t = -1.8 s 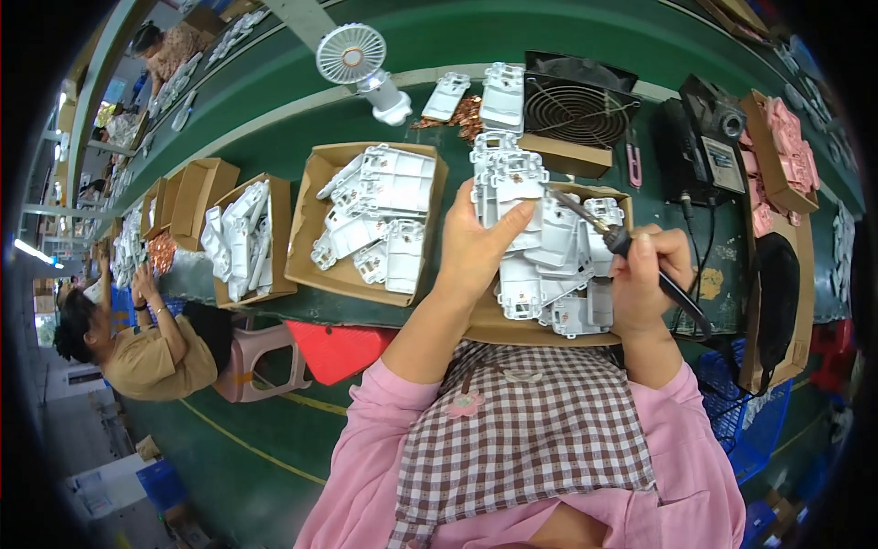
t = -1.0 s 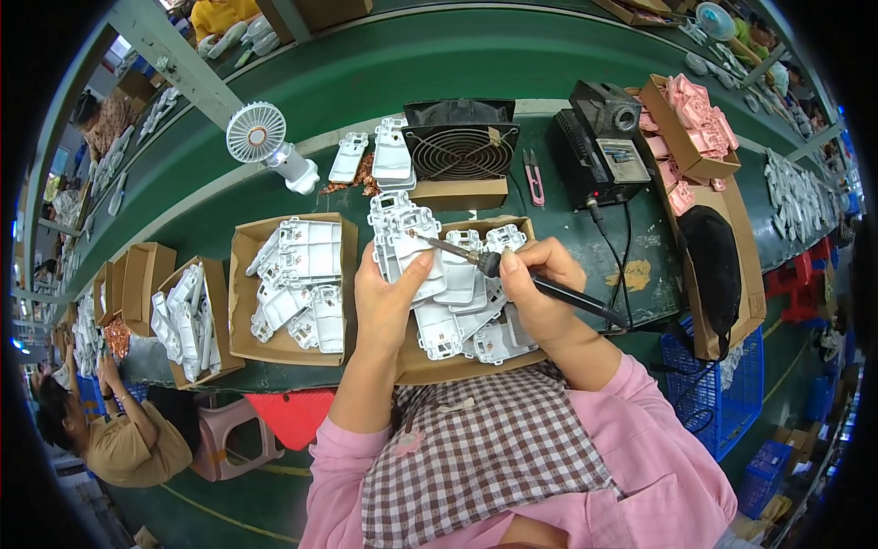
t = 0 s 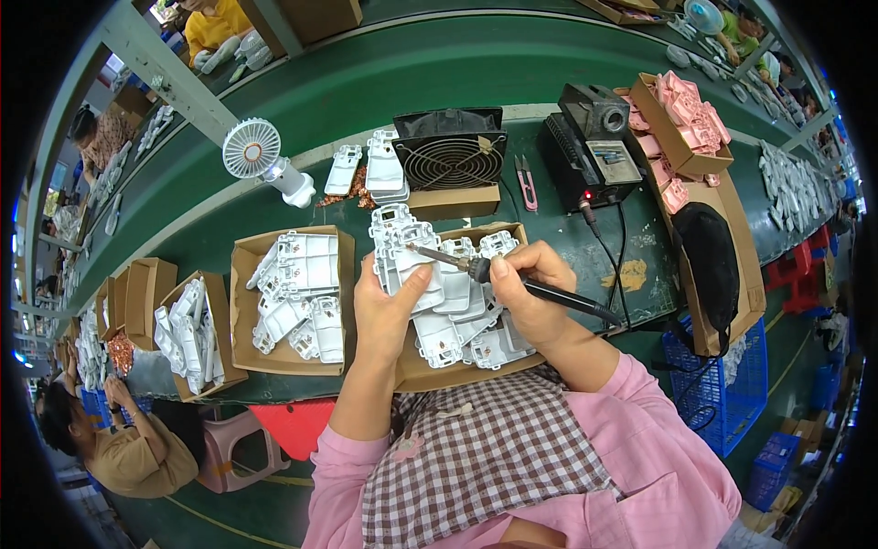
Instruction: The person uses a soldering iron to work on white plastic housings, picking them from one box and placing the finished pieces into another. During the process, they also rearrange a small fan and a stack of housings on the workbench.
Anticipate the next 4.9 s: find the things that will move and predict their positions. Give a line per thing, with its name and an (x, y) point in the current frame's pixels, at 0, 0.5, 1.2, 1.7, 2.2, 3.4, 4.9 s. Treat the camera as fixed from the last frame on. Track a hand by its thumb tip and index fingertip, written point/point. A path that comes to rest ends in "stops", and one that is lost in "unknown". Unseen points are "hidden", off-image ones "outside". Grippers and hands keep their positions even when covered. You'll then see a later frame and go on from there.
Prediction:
stack of white plastic housings: (405, 253) (405, 251) (388, 246) (386, 251) (387, 251) (401, 249) (393, 252)
left hand: (425, 269)/(406, 248) (425, 268)/(406, 248) (408, 265)/(394, 240) (399, 263)/(389, 247) (400, 263)/(391, 250) (415, 264)/(400, 248) (397, 266)/(390, 246)
right hand: (493, 266)/(503, 272) (491, 264)/(503, 271) (511, 271)/(522, 275) (490, 270)/(502, 276) (485, 271)/(497, 278) (492, 267)/(506, 273) (483, 276)/(496, 283)

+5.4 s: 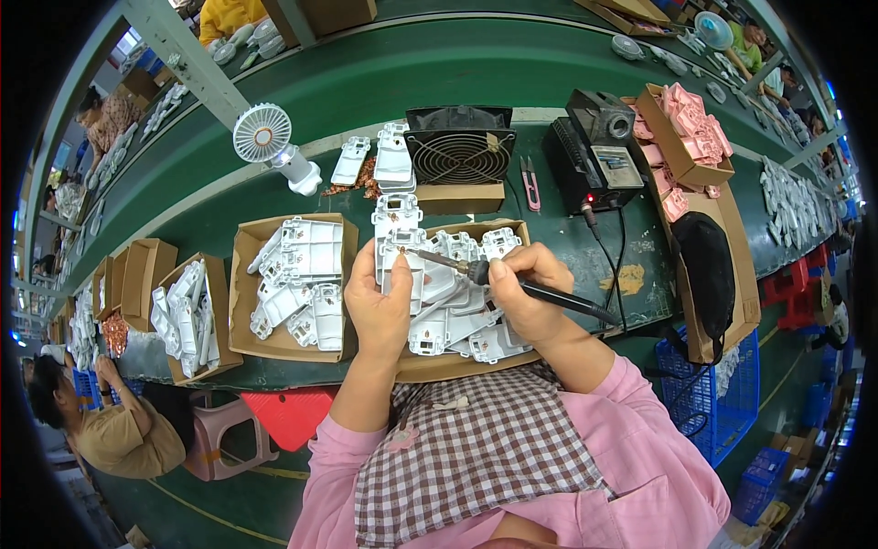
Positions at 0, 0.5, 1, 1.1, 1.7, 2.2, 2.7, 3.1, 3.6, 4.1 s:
black soldering iron: (506, 281) (505, 280) (505, 280) (513, 280) (528, 279) (523, 286) (511, 281) stops
stack of white plastic housings: (399, 243) (402, 244) (402, 245) (394, 247) (383, 247) (399, 255) (403, 260) stops
left hand: (401, 258)/(397, 237) (405, 260)/(401, 240) (403, 262)/(397, 241) (400, 264)/(384, 239) (385, 258)/(361, 236) (399, 255)/(404, 250) (404, 264)/(402, 248) (404, 265)/(402, 248) (407, 267)/(408, 251) (408, 268)/(409, 250)
right hand: (490, 269)/(502, 276) (489, 266)/(499, 275) (491, 266)/(501, 275) (500, 264)/(509, 273) (521, 264)/(529, 272) (515, 272)/(522, 276) (494, 266)/(503, 274) stops

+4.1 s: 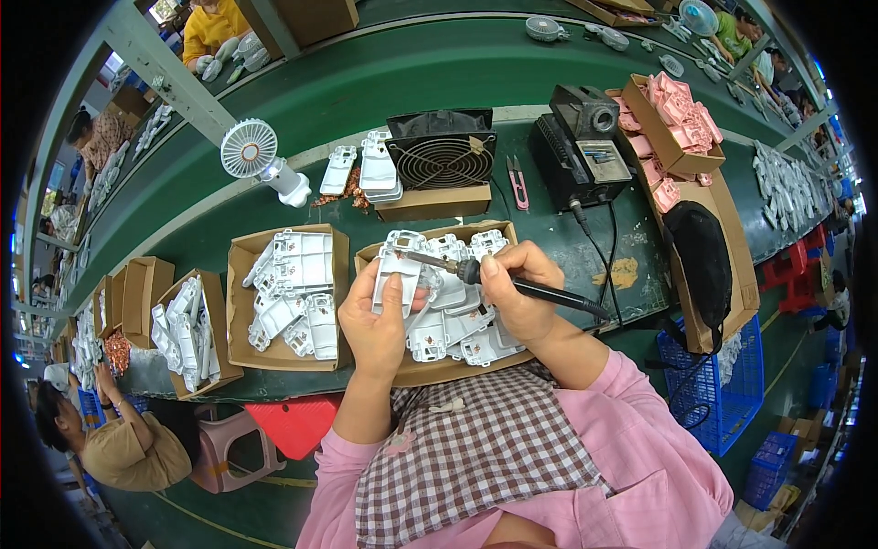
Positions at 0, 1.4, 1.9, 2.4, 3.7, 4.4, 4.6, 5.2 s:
black soldering iron: (501, 280) (611, 246) (598, 237) (604, 233) (560, 262) (626, 255) (568, 274) (506, 314)
cardboard tray of white housings: (447, 303) (428, 337) (122, 269) (219, 140) (196, 145) stops
shallow brown cardboard tray: (147, 299) (147, 299) (147, 299) (147, 299) (99, 283) (455, 317) (446, 312) (446, 312)
left hand: (398, 275)/(399, 257) (342, 376)/(339, 367) (116, 344)/(125, 349) (210, 176)/(217, 182) (119, 327)/(113, 325) (353, 361)/(365, 356) (359, 354)/(371, 335) (311, 264)/(271, 268)
right hand: (482, 266)/(492, 273) (632, 234)/(622, 251) (618, 219)/(613, 239) (622, 219)/(618, 236) (565, 241)/(570, 256) (644, 252)/(638, 258) (569, 272)/(576, 267) (487, 318)/(495, 308)

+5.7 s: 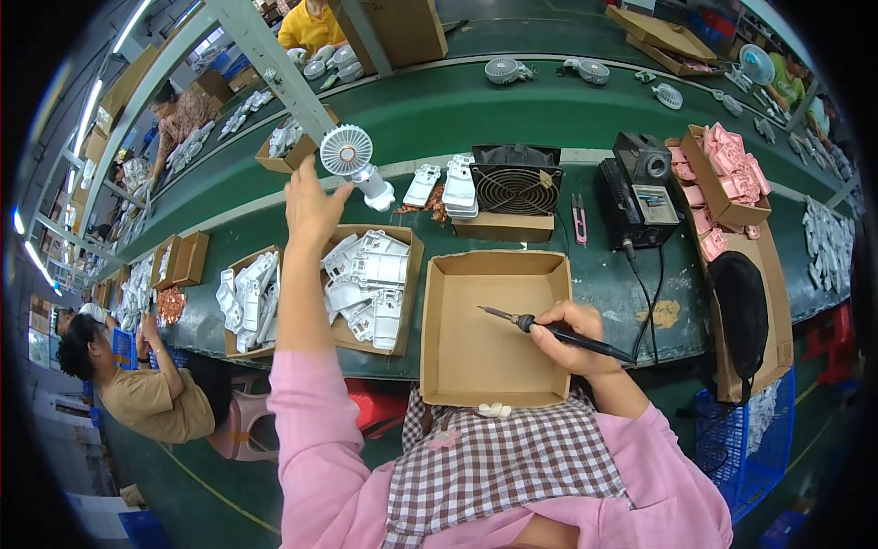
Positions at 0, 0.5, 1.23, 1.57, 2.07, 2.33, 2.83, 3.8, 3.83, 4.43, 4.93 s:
stack of white plastic housings: hidden hidden hidden hidden (348, 266) (351, 297) (383, 315) (355, 300) (350, 294) (361, 251) (350, 274)
left hand: (345, 189)/(311, 164) (348, 163)/(333, 128) (334, 167)/(301, 129) (363, 252)/(332, 273) (363, 268)/(337, 259) (348, 300)/(338, 267) (394, 331)/(373, 324) (358, 317)/(347, 292) (356, 312)/(345, 291) (370, 269)/(354, 247) (354, 292)/(347, 262)

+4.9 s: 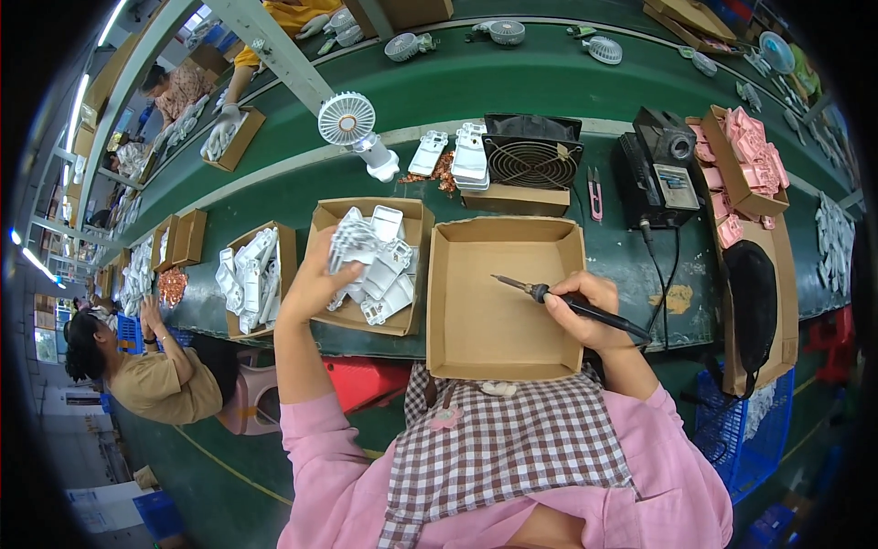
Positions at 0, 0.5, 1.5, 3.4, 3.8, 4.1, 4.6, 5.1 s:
black soldering iron: (567, 302) (569, 300) (581, 288) (574, 281) (578, 283) (586, 286) (576, 288) (572, 285)
stack of white plastic housings: (355, 248) (394, 275) (469, 234) (478, 239) (479, 239) (479, 238) (467, 233) (471, 235)
left hand: (360, 268)/(352, 236) (394, 297)/(374, 268) (491, 254)/(472, 226) (497, 262)/(480, 234) (497, 263)/(480, 233) (485, 253)/(477, 226) stops
right hand: (549, 300)/(559, 295) (553, 296)/(562, 292) (568, 272)/(582, 279) (557, 266)/(570, 273) (563, 267)/(575, 274) (583, 275)/(591, 278) (564, 274)/(575, 281) (556, 268)/(568, 276)

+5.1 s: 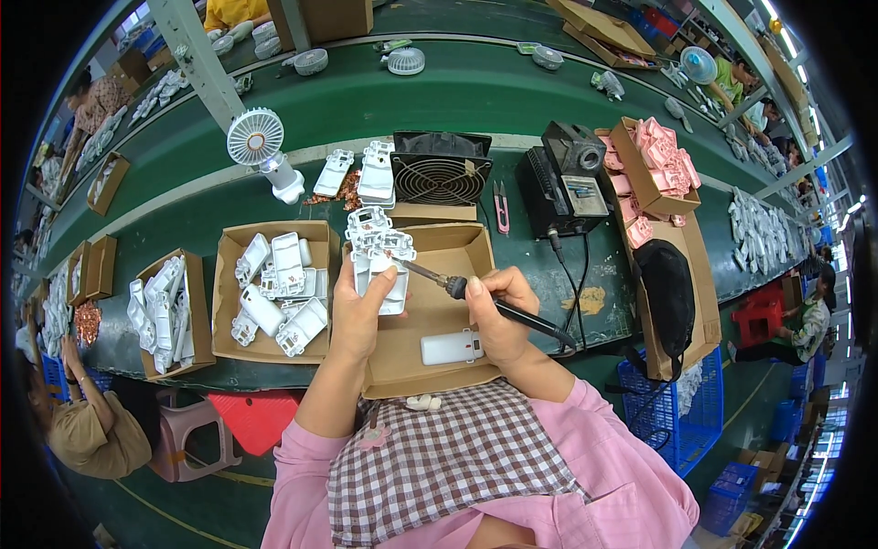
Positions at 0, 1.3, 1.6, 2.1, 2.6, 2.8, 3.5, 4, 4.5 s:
black soldering iron: (484, 299) (485, 297) (484, 293) (510, 288) (512, 283) (511, 276) (516, 264) (514, 273) (518, 279)
stack of white plastic housings: (379, 257) (386, 258) (385, 256) (392, 257) (300, 302) (194, 505) hidden hidden hidden
left hand: (391, 268)/(382, 252) (397, 271)/(390, 257) (396, 272)/(386, 256) (388, 263)/(383, 246) (295, 344)/(349, 309) outside unknown
right hand: (467, 284)/(479, 291) (468, 283)/(479, 289) (470, 279)/(480, 288) (514, 275)/(516, 282) (515, 269)/(519, 281) (517, 264)/(518, 278) (527, 259)/(526, 271) (527, 265)/(526, 278) (529, 272)/(530, 288)

